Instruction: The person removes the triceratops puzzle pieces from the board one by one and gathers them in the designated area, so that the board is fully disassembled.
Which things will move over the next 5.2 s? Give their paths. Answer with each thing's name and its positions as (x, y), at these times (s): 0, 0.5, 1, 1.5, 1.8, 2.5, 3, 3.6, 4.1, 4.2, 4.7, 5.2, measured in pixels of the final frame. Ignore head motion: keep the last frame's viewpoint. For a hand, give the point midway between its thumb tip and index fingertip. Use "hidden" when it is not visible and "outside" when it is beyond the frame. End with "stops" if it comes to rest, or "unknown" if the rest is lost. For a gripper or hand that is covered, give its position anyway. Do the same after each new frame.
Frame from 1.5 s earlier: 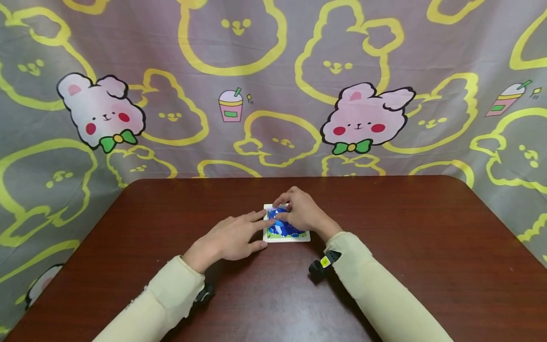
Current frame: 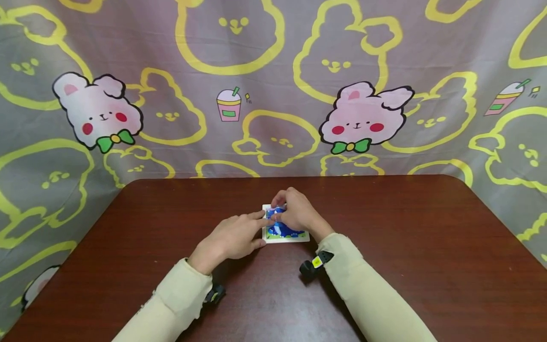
blue and pale purple corner puzzle piece: (271, 212) (271, 212) (272, 212) (272, 211) (272, 211) (272, 211) (272, 210) (272, 204) (306, 194) (312, 194) (320, 199) (320, 201)
right hand: (271, 214) (272, 213) (272, 212) (271, 211) (273, 211) (271, 210) (271, 210) (273, 205) (307, 195) (313, 194) (322, 199) (322, 202)

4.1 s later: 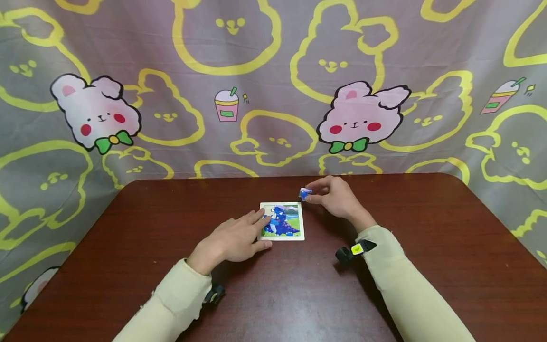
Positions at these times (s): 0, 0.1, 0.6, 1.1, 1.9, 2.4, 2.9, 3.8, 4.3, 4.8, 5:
blue and pale purple corner puzzle piece: (304, 193) (310, 193) (319, 198) stops
right hand: (305, 194) (311, 194) (321, 198) (321, 201) (320, 201) (315, 195) (292, 205) (279, 212) stops

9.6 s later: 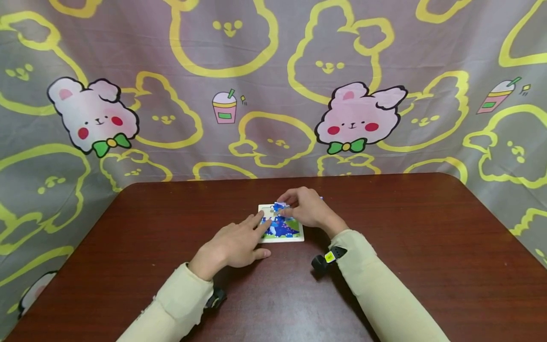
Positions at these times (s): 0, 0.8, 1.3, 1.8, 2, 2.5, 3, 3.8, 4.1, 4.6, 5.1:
mostly blue edge puzzle piece: (280, 206) (280, 206) (288, 200) (306, 195) (314, 193) (328, 193) (334, 199) stops
right hand: (278, 209) (278, 207) (287, 202) (306, 196) (314, 195) (329, 194) (334, 199) (334, 202) (334, 201) (328, 196) (299, 206)

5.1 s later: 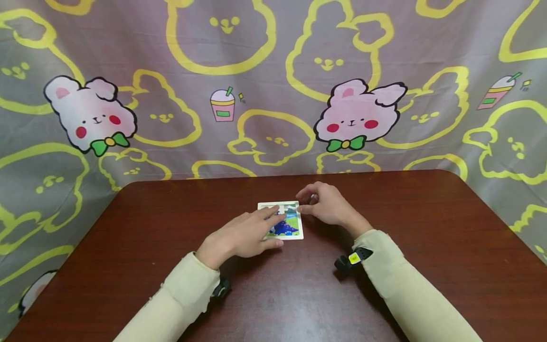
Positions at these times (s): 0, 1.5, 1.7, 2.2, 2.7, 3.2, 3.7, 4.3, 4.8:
right hand: (298, 204) (289, 212) stops

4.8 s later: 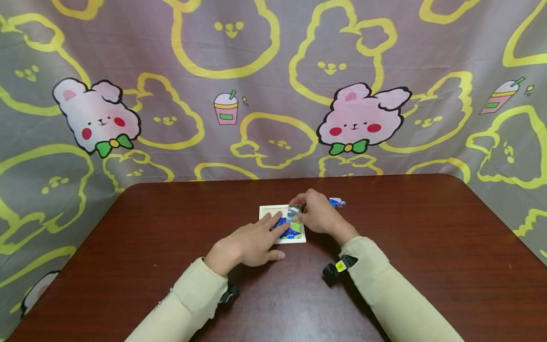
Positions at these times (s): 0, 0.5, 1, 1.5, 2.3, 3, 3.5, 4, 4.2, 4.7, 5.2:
gray-green mountain corner puzzle piece: (293, 212) (295, 212) (295, 211) (295, 211) (297, 206) (330, 198) (349, 197) (353, 203) stops
right hand: (291, 213) (291, 214) (290, 213) (291, 213) (297, 205) (330, 197) (349, 196) (354, 202) stops

